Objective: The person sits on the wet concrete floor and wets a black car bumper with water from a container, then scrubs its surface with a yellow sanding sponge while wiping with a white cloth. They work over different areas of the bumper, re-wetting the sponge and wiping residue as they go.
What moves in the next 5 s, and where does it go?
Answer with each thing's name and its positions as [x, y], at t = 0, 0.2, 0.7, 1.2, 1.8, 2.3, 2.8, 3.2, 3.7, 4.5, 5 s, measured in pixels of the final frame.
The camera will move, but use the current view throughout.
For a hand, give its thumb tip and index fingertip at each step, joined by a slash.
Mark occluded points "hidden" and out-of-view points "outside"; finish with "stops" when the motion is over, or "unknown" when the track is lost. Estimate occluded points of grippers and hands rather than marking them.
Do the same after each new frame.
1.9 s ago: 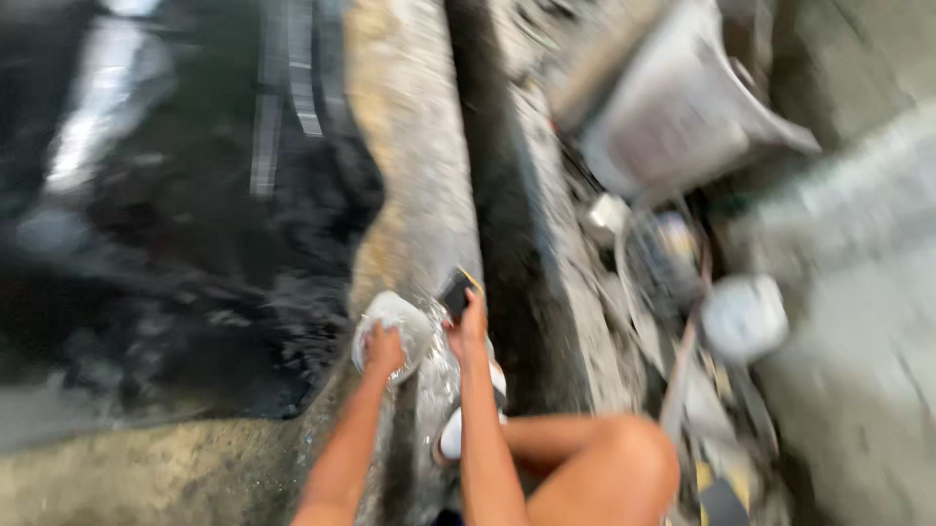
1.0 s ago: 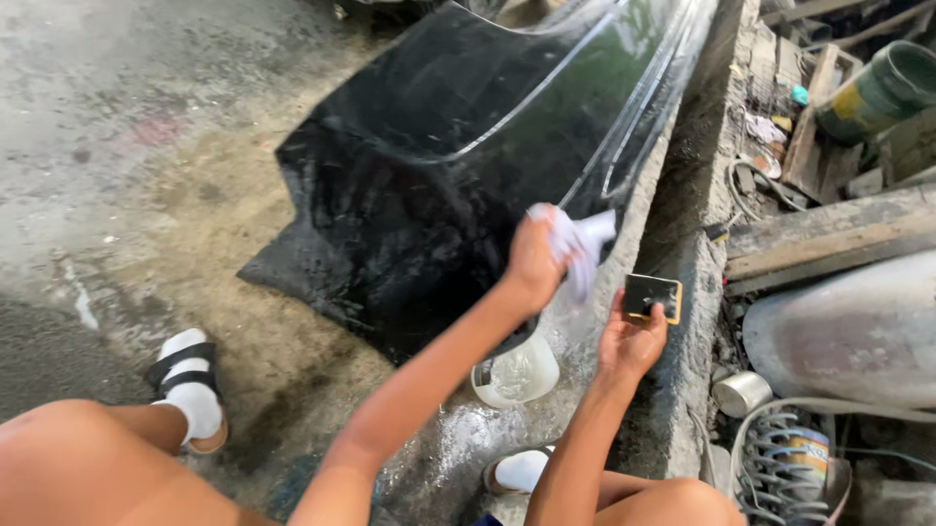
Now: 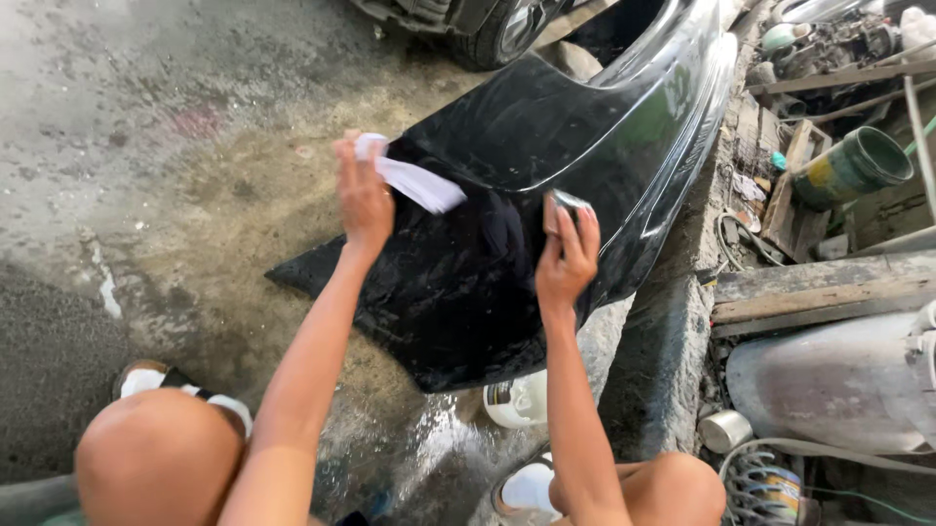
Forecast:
white cloth: [407, 175] [385, 189] [338, 228] stops
yellow and black sanding sponge: [565, 210] [491, 204] [385, 230] [395, 181] [399, 135] [389, 214] [390, 179] [416, 166] [406, 224] [444, 246] [469, 228]
left hand: [385, 164]/[384, 137] [361, 192]/[347, 159] [318, 210]/[315, 193] [316, 209]/[315, 192] [328, 210]/[335, 198] [328, 206]/[334, 194] [324, 206]/[332, 190] [326, 200]/[332, 186] [327, 201]/[332, 189] [329, 207]/[331, 198] [334, 205]/[340, 195]
right hand: [563, 231]/[564, 208] [485, 239]/[474, 232] [400, 249]/[381, 238] [408, 208]/[396, 199] [396, 178]/[383, 158] [405, 249]/[387, 232] [395, 222]/[385, 207] [413, 215]/[402, 200] [413, 255]/[402, 242] [438, 260]/[432, 253] [473, 240]/[473, 238]

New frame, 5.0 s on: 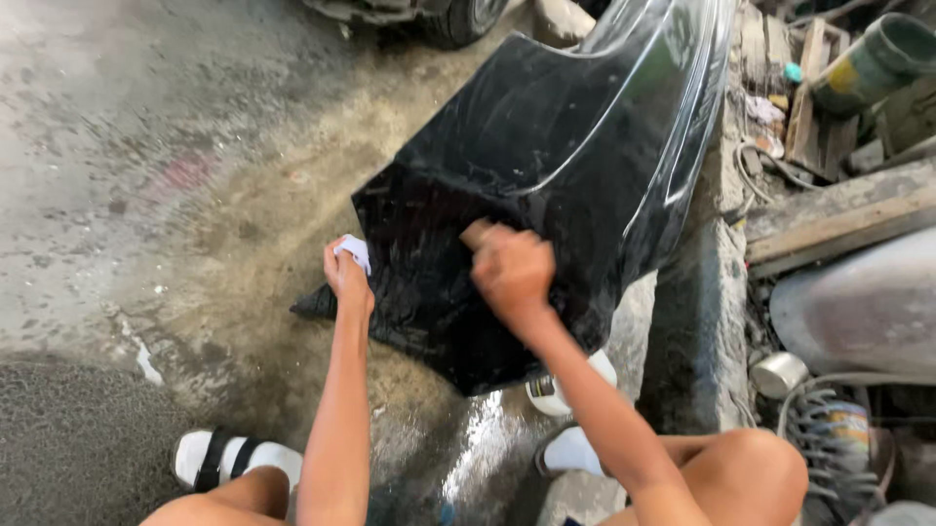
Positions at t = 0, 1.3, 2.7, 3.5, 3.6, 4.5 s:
white cloth: [352, 253] [541, 207] [582, 188] [532, 287] [537, 294] [538, 321]
yellow and black sanding sponge: [481, 237] [435, 233] [444, 253] [481, 244] [484, 249] [485, 281]
left hand: [340, 235]/[344, 223] [424, 233]/[402, 217] [458, 245]/[428, 224] [465, 241]/[454, 213] [468, 246]/[456, 215] [476, 277]/[454, 229]
right hand: [488, 248]/[488, 247] [569, 187]/[565, 175] [556, 193]/[555, 185] [519, 241]/[509, 252] [525, 249]/[512, 260] [502, 295]/[506, 297]

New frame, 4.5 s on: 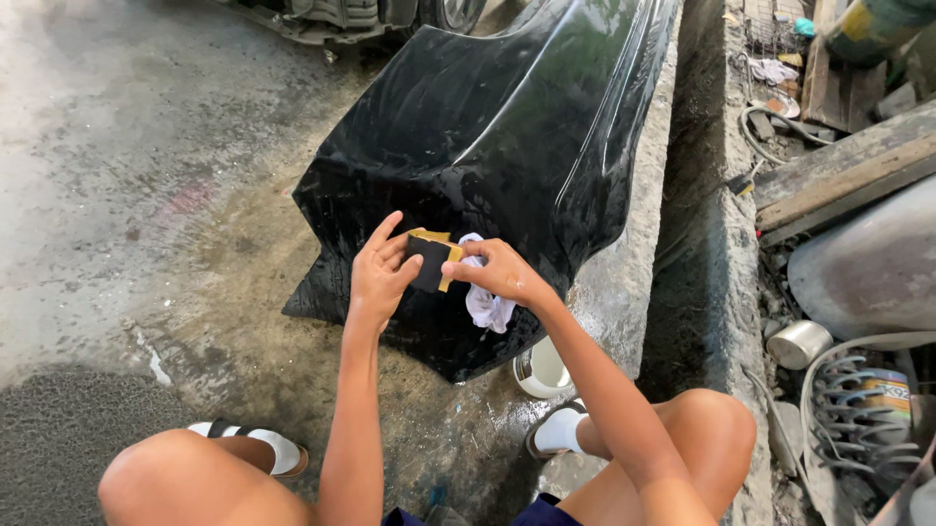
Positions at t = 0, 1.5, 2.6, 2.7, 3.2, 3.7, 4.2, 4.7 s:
white cloth: [487, 295] [542, 218] stops
yellow and black sanding sponge: [431, 262] [372, 207] [385, 247] [383, 248] [354, 248] [334, 255] [311, 238] [295, 205]
left hand: [421, 258]/[399, 216] [392, 215]/[380, 203] [382, 262]/[379, 236] [382, 256]/[374, 237] [363, 251]/[351, 240] [343, 252]/[321, 246] [317, 227]/[291, 224] [297, 203]/[280, 200]
right hand: [446, 273]/[457, 275] [529, 178]/[535, 181] [526, 184]/[532, 186] stops

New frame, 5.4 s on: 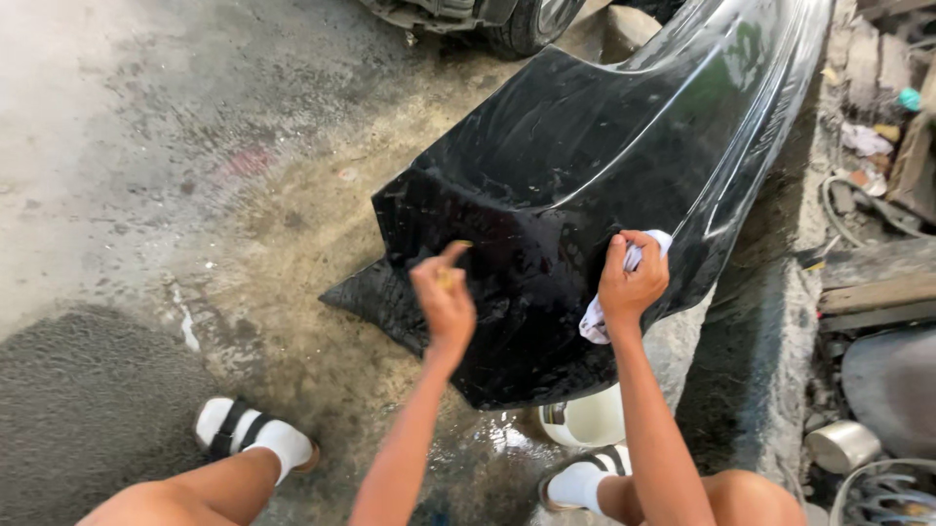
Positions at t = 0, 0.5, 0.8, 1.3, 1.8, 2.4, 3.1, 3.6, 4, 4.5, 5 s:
white cloth: [620, 278] [617, 277] [612, 274] [484, 220] [451, 167] [475, 230] [413, 292] [393, 271] [587, 181] [532, 205] [520, 174]
yellow and black sanding sponge: [449, 263] [459, 264] [395, 262] [381, 258] [442, 265] [428, 270] [339, 294] [347, 314] [450, 255] [418, 247] [427, 249]
left hand: [459, 272]/[444, 262] [462, 274]/[446, 262] [400, 264]/[385, 257] [388, 260]/[374, 252] [438, 278]/[429, 263] [433, 281]/[419, 268] [343, 281]/[319, 278] [352, 292]/[333, 293] [458, 268]/[446, 256] [425, 259]/[413, 250] [433, 255]/[421, 243]
right hand: [618, 235]/[623, 237] [613, 237]/[618, 236] [605, 229]/[610, 225] [467, 269]/[464, 215] [445, 216]/[459, 209] [468, 264]/[459, 233] [410, 311]/[392, 286] [395, 299]/[376, 276] [579, 199]/[567, 174] [514, 237]/[503, 224] [519, 189]/[504, 158]

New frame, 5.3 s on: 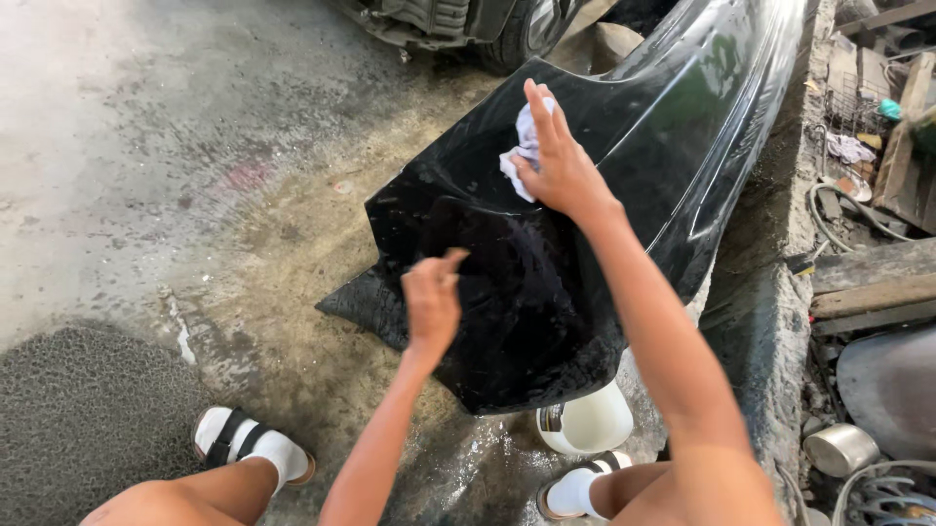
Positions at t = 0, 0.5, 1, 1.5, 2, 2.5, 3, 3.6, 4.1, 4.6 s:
white cloth: [525, 150] [522, 188] [501, 194] stops
yellow and black sanding sponge: [450, 263] [427, 247] [402, 251] [390, 245] [408, 277] [372, 258] [380, 222] [355, 211] [395, 239] [376, 274]
left hand: [450, 272]/[445, 260] [427, 257]/[419, 244] [413, 257]/[397, 247] [402, 248]/[393, 236] [416, 278]/[404, 265] [388, 255]/[376, 246] [388, 218]/[365, 208] [361, 209]/[331, 200] [400, 246]/[385, 236] [388, 269]/[367, 262]
right hand: [509, 159]/[518, 97] [535, 193]/[523, 170] [506, 206]/[497, 171] [510, 211]/[499, 178] [509, 210]/[499, 177] [511, 211]/[502, 179] [511, 210]/[500, 176] [499, 212]/[493, 181] [507, 210]/[500, 179] [508, 206]/[501, 175]

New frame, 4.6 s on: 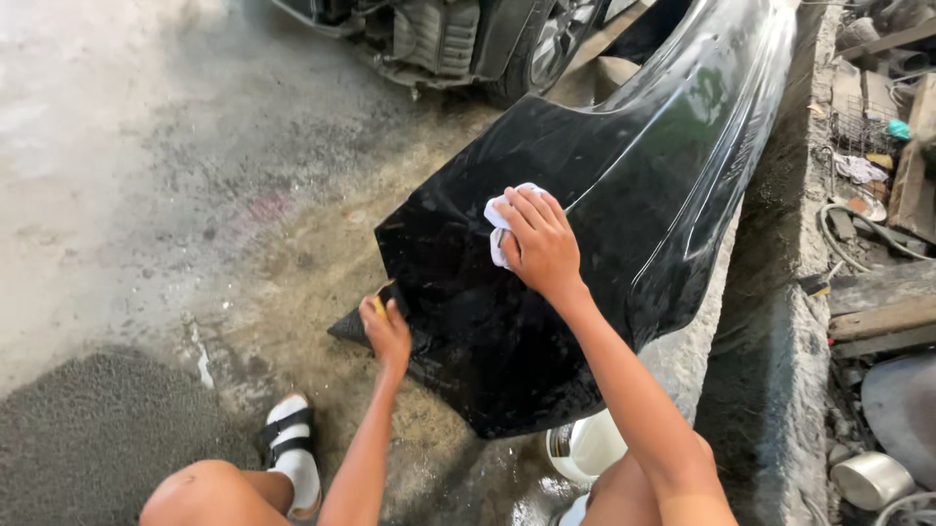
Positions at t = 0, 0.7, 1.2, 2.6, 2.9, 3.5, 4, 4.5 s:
yellow and black sanding sponge: [385, 298] [445, 284] [443, 269] [419, 298] [469, 288] [450, 311] [400, 330] [362, 270]
left hand: [396, 293]/[376, 287] [442, 292]/[428, 285] [449, 278]/[436, 268] [425, 299]/[420, 290] [466, 304]/[458, 290] [457, 320]/[450, 305] [404, 330]/[403, 322] [366, 250]/[340, 251]
right hand: [507, 230]/[499, 201] [507, 232]/[498, 202] [509, 228]/[500, 202] [504, 230]/[498, 202] [477, 254]/[498, 206] [482, 241]/[499, 204] [488, 238]/[496, 204] [495, 242]/[497, 207]

